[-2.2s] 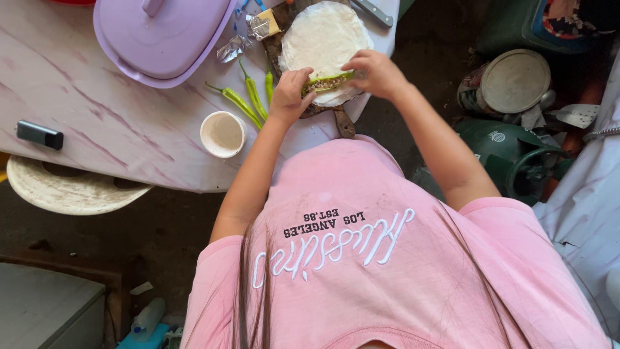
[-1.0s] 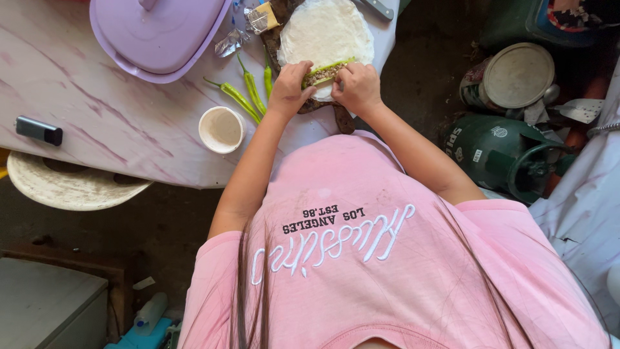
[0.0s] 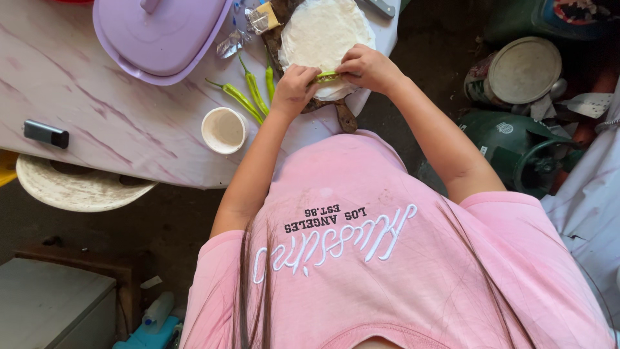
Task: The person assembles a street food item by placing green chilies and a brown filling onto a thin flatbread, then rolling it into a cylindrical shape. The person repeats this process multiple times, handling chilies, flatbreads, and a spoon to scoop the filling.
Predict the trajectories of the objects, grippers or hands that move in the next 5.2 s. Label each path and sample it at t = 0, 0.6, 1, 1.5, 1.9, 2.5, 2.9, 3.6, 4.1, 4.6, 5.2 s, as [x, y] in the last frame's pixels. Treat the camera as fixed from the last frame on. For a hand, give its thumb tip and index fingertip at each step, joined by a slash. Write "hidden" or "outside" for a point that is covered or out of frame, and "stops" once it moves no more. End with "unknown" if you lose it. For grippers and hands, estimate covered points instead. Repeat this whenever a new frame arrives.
left hand: [318, 86]/[319, 73] [315, 87]/[318, 76] [317, 85]/[318, 77] [317, 82]/[317, 80] [317, 78]/[316, 75] [316, 76]/[315, 74] [316, 70]/[314, 70] [318, 84]/[317, 76] [314, 74]/[314, 72] [311, 76]/[311, 67] [317, 68]/[319, 67]
right hand: [345, 78]/[338, 70] [345, 88]/[346, 84] [343, 78]/[344, 75] [359, 73]/[351, 60] [356, 71]/[347, 62] [351, 82]/[345, 64] [349, 71]/[349, 68] [347, 76]/[341, 67] [346, 68]/[343, 65] stops

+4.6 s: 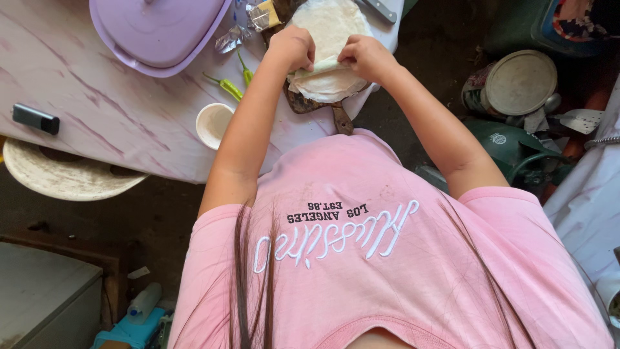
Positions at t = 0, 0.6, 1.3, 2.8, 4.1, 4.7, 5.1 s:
thin white flatbread wrapper: [327, 43] [327, 39] [327, 36] [329, 33] [325, 28] [325, 23] [321, 21]
left hand: [308, 72]/[309, 63] [315, 64]/[317, 63] [316, 60]/[319, 57] [318, 43]/[319, 42] [337, 56]/[327, 28] [336, 51]/[332, 19] [338, 53]/[329, 18]
right hand: [346, 64]/[339, 60] [344, 65]/[338, 61] [345, 61]/[340, 52] [350, 51]/[340, 49] [346, 38]/[338, 32] [346, 26]/[343, 23] [345, 31]/[341, 22]

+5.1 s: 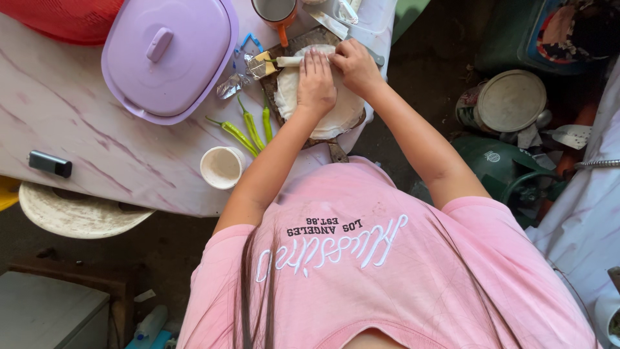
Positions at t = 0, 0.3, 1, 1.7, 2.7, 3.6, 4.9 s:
thin white flatbread wrapper: [312, 57] [312, 57] [299, 64] [227, 106] [255, 123] [256, 121] [340, 49]
left hand: [330, 84]/[319, 53] [331, 80]/[320, 47] [313, 65]/[307, 69] [233, 107]/[236, 99] [256, 119]/[264, 110] [259, 121]/[267, 108] [351, 49]/[352, 39]
right hand: [335, 66]/[331, 59] [337, 64]/[329, 57] [324, 86]/[323, 80] [281, 127]/[268, 125] [292, 124]/[279, 121] [287, 115]/[269, 111] [344, 79]/[348, 63]

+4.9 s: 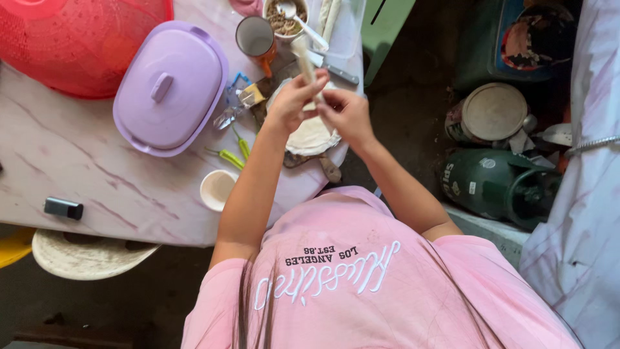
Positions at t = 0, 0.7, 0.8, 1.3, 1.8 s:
thin white flatbread wrapper: [311, 80] [335, 8] [336, 10] [329, 35] [329, 35]
left hand: [322, 80]/[323, 72] [277, 106]/[260, 92] [272, 110]/[256, 97] [288, 145]/[287, 131] [244, 144]/[243, 141]
right hand: [319, 105]/[320, 92] [321, 26]/[331, 25] [321, 30]/[330, 29] [317, 100]/[321, 91] [329, 111]/[342, 91]

